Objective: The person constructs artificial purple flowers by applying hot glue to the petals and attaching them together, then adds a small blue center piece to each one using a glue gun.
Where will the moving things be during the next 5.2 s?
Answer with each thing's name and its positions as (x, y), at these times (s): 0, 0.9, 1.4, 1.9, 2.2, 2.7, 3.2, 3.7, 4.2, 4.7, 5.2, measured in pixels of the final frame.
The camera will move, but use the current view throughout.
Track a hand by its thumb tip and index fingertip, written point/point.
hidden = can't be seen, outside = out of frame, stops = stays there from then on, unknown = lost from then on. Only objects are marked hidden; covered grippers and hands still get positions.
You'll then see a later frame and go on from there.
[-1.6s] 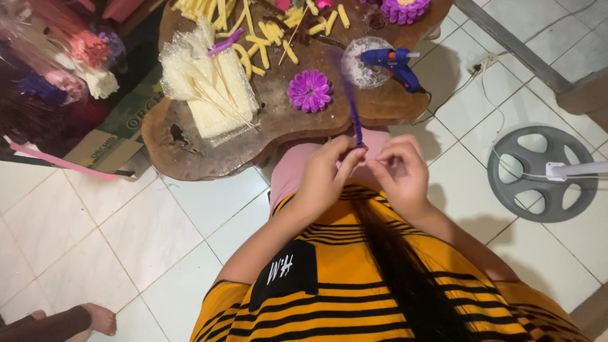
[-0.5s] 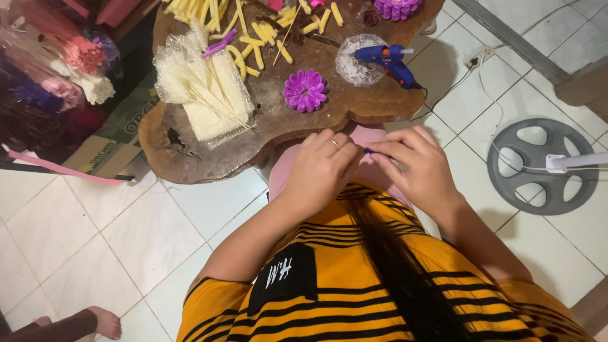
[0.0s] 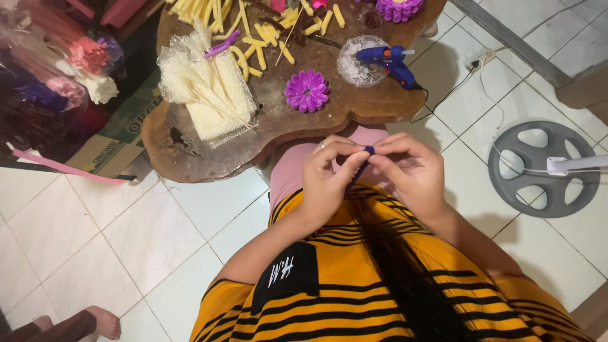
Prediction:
dark blue-purple pipe cleaner: (368, 153) (385, 159) (372, 150) (383, 157) (370, 151) (374, 158) (373, 150) (371, 155) (367, 161) (371, 159) (371, 143)
left hand: (367, 153)/(365, 150) (375, 161)/(373, 151) (370, 154)/(365, 145) (371, 163)/(366, 152) (367, 155)/(362, 145) (373, 163)/(367, 157) (368, 154)/(365, 146) (369, 160)/(364, 152) (366, 166)/(360, 158) (369, 160)/(365, 157) (370, 149)/(368, 142)

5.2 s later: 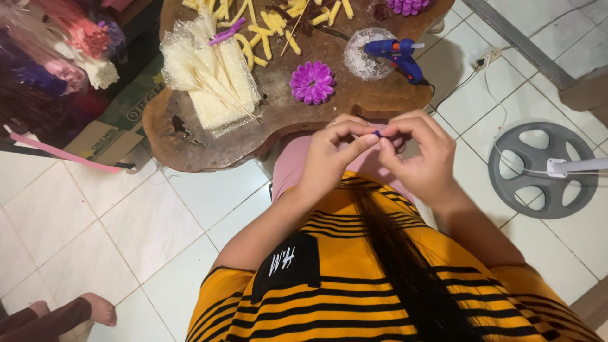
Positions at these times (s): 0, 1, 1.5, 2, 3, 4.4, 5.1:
dark blue-purple pipe cleaner: (377, 134) (392, 150) (383, 138) (378, 146) (384, 143) (386, 139) (383, 144)
left hand: (376, 140)/(374, 133) (393, 158)/(386, 144) (378, 141)/(374, 132) (376, 155)/(370, 146) (384, 152)/(379, 138) (384, 145)/(381, 137) (379, 148)/(376, 140)
right hand: (376, 136)/(383, 134) (390, 149)/(401, 144) (388, 145)/(394, 137) (379, 153)/(387, 147) (386, 149)/(393, 142) (392, 141)/(395, 135) (394, 145)/(395, 143)

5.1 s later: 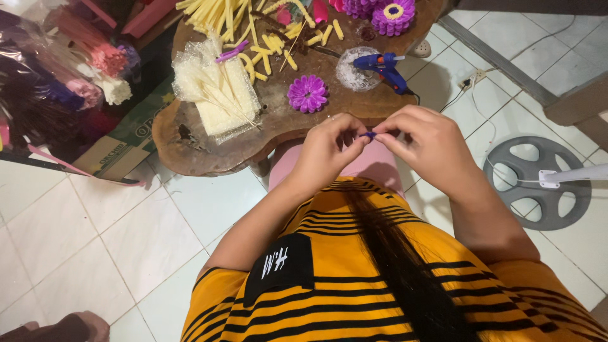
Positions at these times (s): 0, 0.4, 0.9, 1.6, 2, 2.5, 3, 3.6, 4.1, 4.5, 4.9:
dark blue-purple pipe cleaner: (370, 136) (372, 132) (378, 145) (374, 134) (366, 157) (367, 134) (370, 135) (369, 133) (373, 133) (371, 140) (368, 134)
left hand: (367, 141)/(364, 133) (369, 135)/(366, 127) (375, 145)/(371, 140) (369, 136)/(368, 130) (364, 162)/(362, 157) (363, 138)/(360, 136) (371, 142)/(363, 132) (367, 135)/(364, 127) (370, 137)/(366, 132) (370, 145)/(363, 140) (364, 136)/(358, 133)
right hand: (379, 135)/(379, 132) (378, 135)/(381, 131) (379, 146)/(384, 144) (376, 139)/(382, 134) (371, 158)/(376, 154) (375, 139)/(375, 134) (372, 139)/(378, 136) (381, 135)/(380, 130) (376, 139)/(377, 134) (378, 145)/(377, 141) (375, 135)/(375, 131)

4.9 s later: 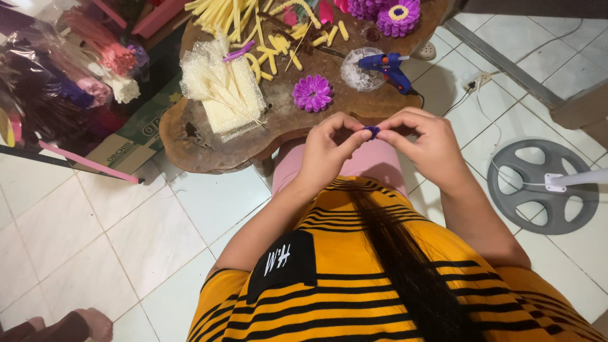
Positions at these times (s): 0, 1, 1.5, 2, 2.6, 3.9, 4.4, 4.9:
dark blue-purple pipe cleaner: (371, 131) (363, 137) (363, 129) (351, 107) (358, 76) (375, 66) (386, 64) (387, 37)
blue hot glue gun: (387, 66) (387, 66) (387, 66) (387, 66) (387, 66) (435, 40) (445, 43) (476, 42)
left hand: (368, 133)/(361, 131) (363, 141)/(359, 138) (361, 133)/(358, 130) (350, 110)/(348, 110) (353, 76)/(352, 75) (372, 64)/(369, 67) (383, 62)/(383, 65) (384, 36)/(381, 39)
right hand: (379, 133)/(379, 129) (371, 133)/(372, 133) (371, 127)/(370, 121) (358, 104)/(356, 100) (402, 74)/(423, 51) (395, 62)/(407, 51) (410, 72)/(422, 42) (456, 59)/(456, 57)

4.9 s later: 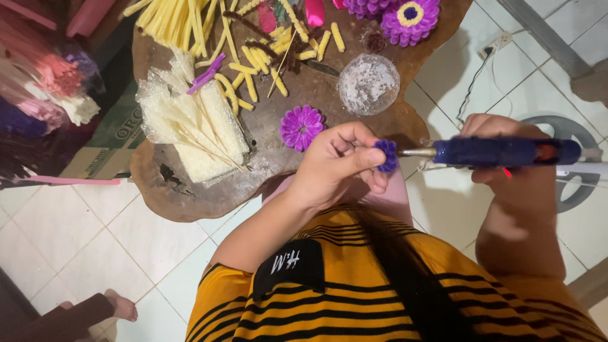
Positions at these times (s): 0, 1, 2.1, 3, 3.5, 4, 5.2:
dark blue-purple pipe cleaner: (386, 156) (390, 173) (387, 172) (351, 140) (120, 137) (306, 135) (351, 162)
blue hot glue gun: (499, 152) (498, 175) (493, 192) (476, 131) (381, 108) (373, 118) (373, 118)
left hand: (382, 158)/(378, 153) (385, 177)/(376, 169) (384, 177)/(376, 169) (343, 146)/(340, 140) (124, 138)/(121, 142) (305, 140)/(299, 133) (349, 163)/(345, 156)
right hand: (470, 176)/(471, 164) (449, 179)/(477, 176) (452, 186)/(476, 177) (464, 132)/(455, 120) (374, 112)/(392, 103) (414, 136)/(428, 109) (356, 160)/(358, 156)

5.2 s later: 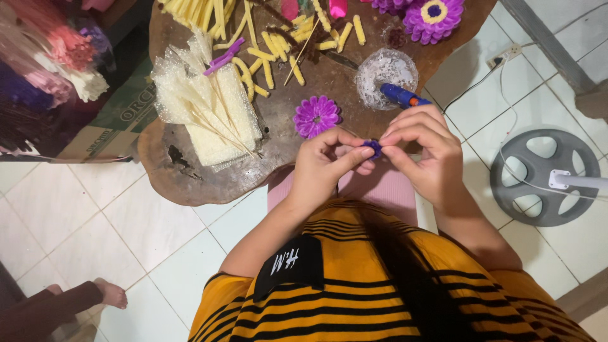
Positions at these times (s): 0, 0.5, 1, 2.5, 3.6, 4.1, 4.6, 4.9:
dark blue-purple pipe cleaner: (372, 148) (368, 146) (369, 144) (376, 152) (375, 148) (364, 143) (364, 139) (364, 145)
left hand: (369, 150)/(365, 144) (365, 147)/(362, 143) (373, 151)/(367, 145) (378, 159)/(373, 153) (367, 154)/(366, 137) (365, 149)/(362, 145) stops
right hand: (380, 145)/(381, 142) (375, 149)/(374, 139) (373, 145)/(376, 141) (375, 161)/(382, 152) (379, 147)/(382, 141) (372, 145)/(373, 140) stops

